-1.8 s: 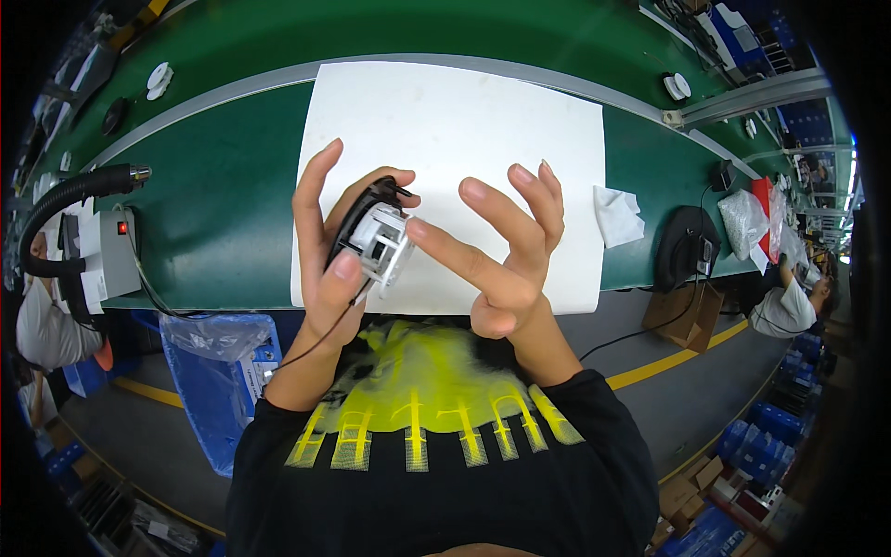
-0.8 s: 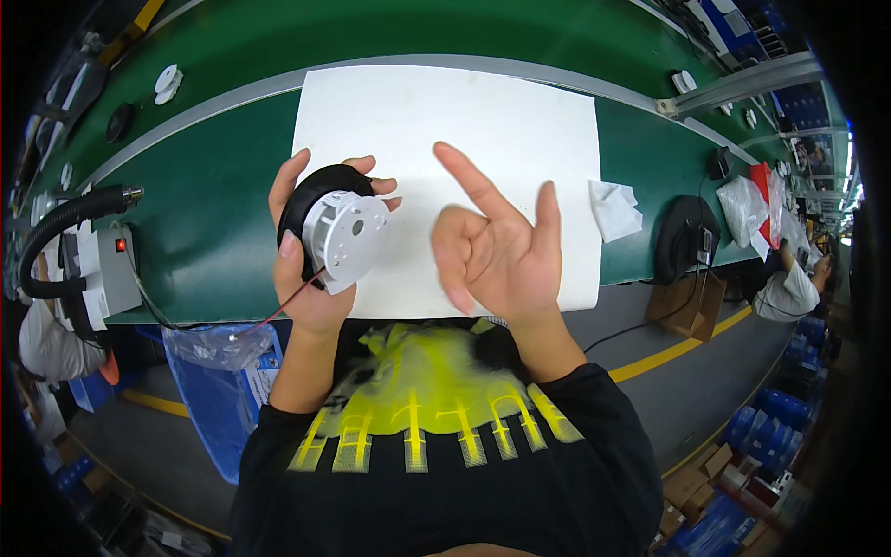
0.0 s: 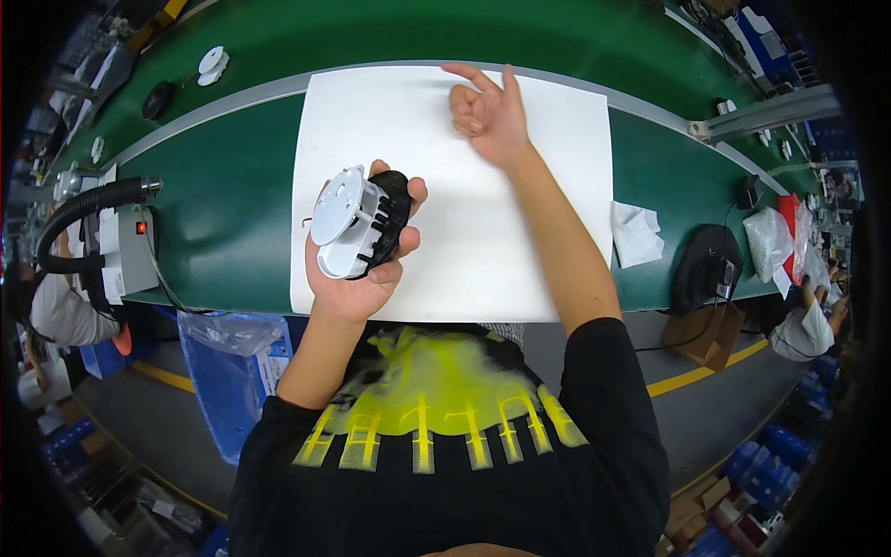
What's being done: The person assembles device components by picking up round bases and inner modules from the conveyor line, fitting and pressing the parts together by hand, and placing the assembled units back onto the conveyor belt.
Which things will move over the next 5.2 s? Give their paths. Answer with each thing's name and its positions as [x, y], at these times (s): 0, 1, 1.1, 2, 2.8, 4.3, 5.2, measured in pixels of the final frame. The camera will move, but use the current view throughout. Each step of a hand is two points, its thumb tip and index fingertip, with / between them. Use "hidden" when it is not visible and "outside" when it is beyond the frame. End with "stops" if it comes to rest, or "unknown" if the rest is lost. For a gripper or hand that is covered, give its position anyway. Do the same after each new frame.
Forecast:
assembled black and white unit with wire: [359, 223] [570, 79] [563, 63] [719, 91] stops
left hand: [333, 185]/[381, 158] [449, 40]/[516, 42] [490, 28]/[545, 45] [631, 169]/[623, 166] [629, 185]/[604, 178] [356, 307]/[361, 287] [350, 319]/[344, 287]
right hand: [511, 66]/[447, 72] [491, 69]/[465, 55] [522, 89]/[531, 45] [489, 70]/[465, 63] [479, 71]/[457, 68] [406, 66]/[390, 69] [394, 74]/[380, 79]

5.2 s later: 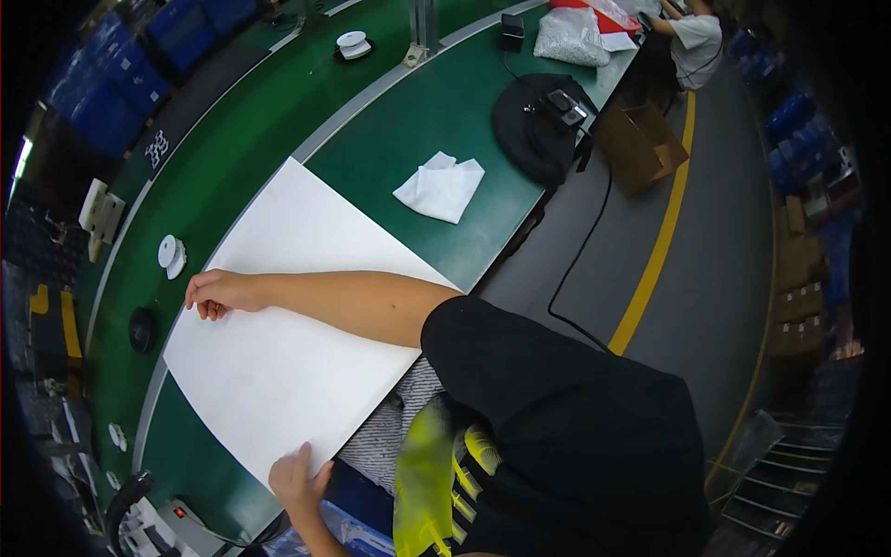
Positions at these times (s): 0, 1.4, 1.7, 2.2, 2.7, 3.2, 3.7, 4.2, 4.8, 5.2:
round black base with white insert: [142, 330] [151, 306] [157, 257] [251, 219] [178, 384] [188, 372] [167, 393] [172, 465] outside outside
round black base with white insert: hidden hidden hidden [274, 211] [255, 226] stops
white inner module with wire: [171, 255] [171, 255] [171, 255] [171, 255] [171, 255] [228, 181] [170, 271] [222, 403] [178, 480] [175, 478]
left hand: [333, 463]/[304, 447] [171, 313]/[145, 296] [179, 267]/[156, 238] [285, 242]/[245, 199] [164, 390]/[164, 364] [172, 379]/[172, 354] [162, 409]/[148, 378] [170, 476]/[163, 450] outside/[259, 529] outside/[277, 547]
right hand: [196, 298]/[194, 308] [191, 298]/[186, 306] [195, 338]/[189, 336] [203, 346]/[195, 339] [197, 284]/[192, 282] [207, 171]/[213, 139] [163, 233]/[161, 247] [210, 344]/[200, 378] [161, 433]/[168, 455] [159, 438]/[158, 454]

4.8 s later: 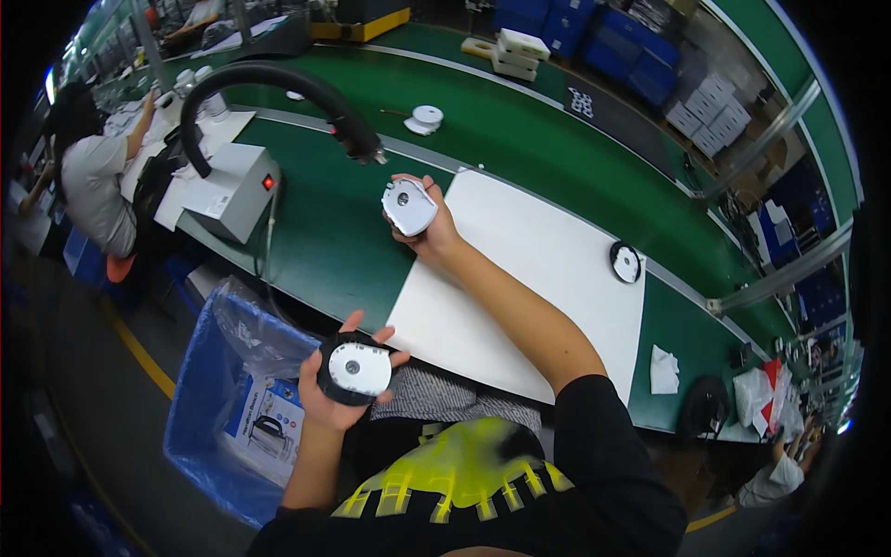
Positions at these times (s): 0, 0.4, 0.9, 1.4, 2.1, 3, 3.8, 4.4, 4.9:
round black base with white insert: [354, 368] [317, 373] [360, 214] [537, 297] [548, 330] [559, 245] [643, 210] stops
round black base with white insert: [625, 262] [625, 262] [625, 262] [625, 262] [625, 262] [625, 262] [625, 262] [608, 246] [475, 300]
white inner module with wire: [408, 206] [397, 197] [523, 267] [623, 350] [589, 348] [582, 257] [648, 208] stops
left hand: [309, 350]/[360, 313] [276, 360]/[318, 330] [312, 200]/[346, 182] [513, 247]/[565, 250] [553, 315]/[571, 290] [574, 214]/[590, 228] [562, 161]/[562, 165] [598, 230]/[600, 231] [434, 269]/[468, 260]
right hand: [428, 176]/[394, 180] [416, 171]/[384, 163] [534, 225]/[491, 214] [632, 371]/[621, 315] [544, 361]/[572, 327] [623, 282]/[631, 238] [600, 264]/[587, 269] [626, 273]/[614, 273] [607, 269]/[597, 270]

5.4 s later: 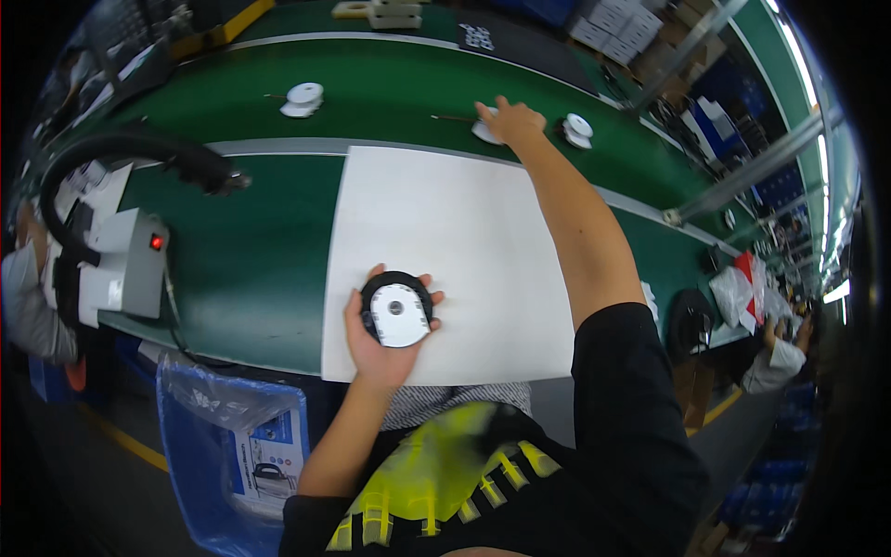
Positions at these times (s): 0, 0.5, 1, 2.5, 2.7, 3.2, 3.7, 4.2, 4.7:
round black base with white insert: [397, 309] [393, 313] [335, 434] [581, 349] [579, 366] [540, 347] [552, 311] [526, 150] [619, 150]
white inner module with wire: [487, 128] [398, 147] [287, 213] [728, 409] [735, 442] [674, 423] [611, 335] [537, 143] [624, 147]
left hand: [354, 290]/[385, 264] [360, 290]/[391, 263] [302, 415]/[330, 371] [477, 312]/[493, 230] [482, 327]/[497, 240] [482, 315]/[498, 250] [514, 288]/[518, 233] [491, 128]/[510, 142] [492, 165]/[499, 181]
right hand: [480, 107]/[502, 104] [430, 113]/[415, 117] [316, 166]/[284, 181] [497, 344]/[520, 282] [497, 359]/[516, 297] [495, 344]/[502, 288] [534, 335]/[513, 262] [539, 213]/[535, 199] [538, 209]/[522, 210]

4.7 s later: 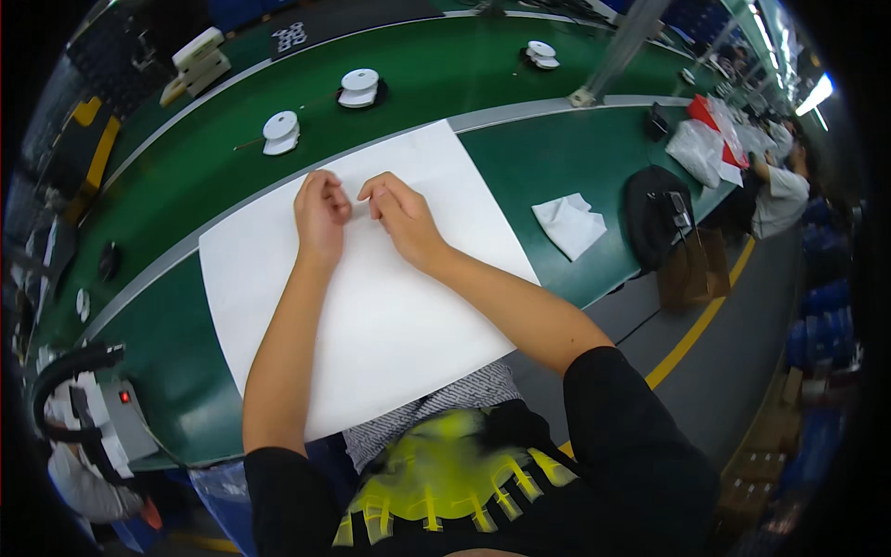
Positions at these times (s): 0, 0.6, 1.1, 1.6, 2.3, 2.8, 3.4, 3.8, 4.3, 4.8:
left hand: [319, 174]/[334, 184] [349, 182]/[342, 212] [384, 207]/[354, 228] [387, 209]/[359, 229] [386, 211]/[357, 234] [396, 209]/[357, 229] [397, 209]/[357, 229] unknown
right hand: [376, 193]/[362, 204] [359, 150]/[347, 155] [361, 147]/[350, 149] [361, 154]/[353, 152] [356, 157]/[349, 150] [363, 160]/[352, 149] [362, 157]/[352, 150] [361, 159]/[350, 152] [359, 159]/[347, 156] [357, 159]/[344, 161]

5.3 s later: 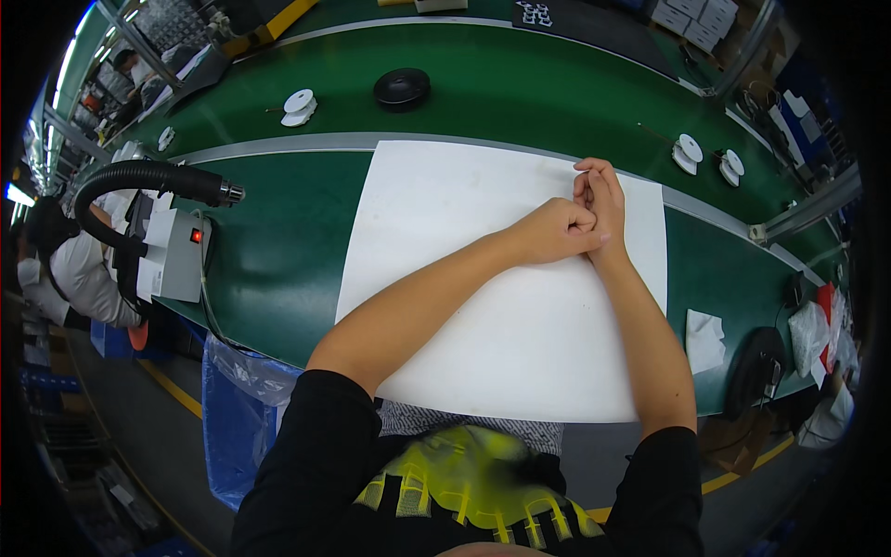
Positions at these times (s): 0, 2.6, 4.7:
left hand: [605, 242]/[560, 233] [587, 237]/[541, 232] unknown
right hand: [593, 172]/[579, 169] [573, 167]/[557, 169] [567, 165]/[551, 167]

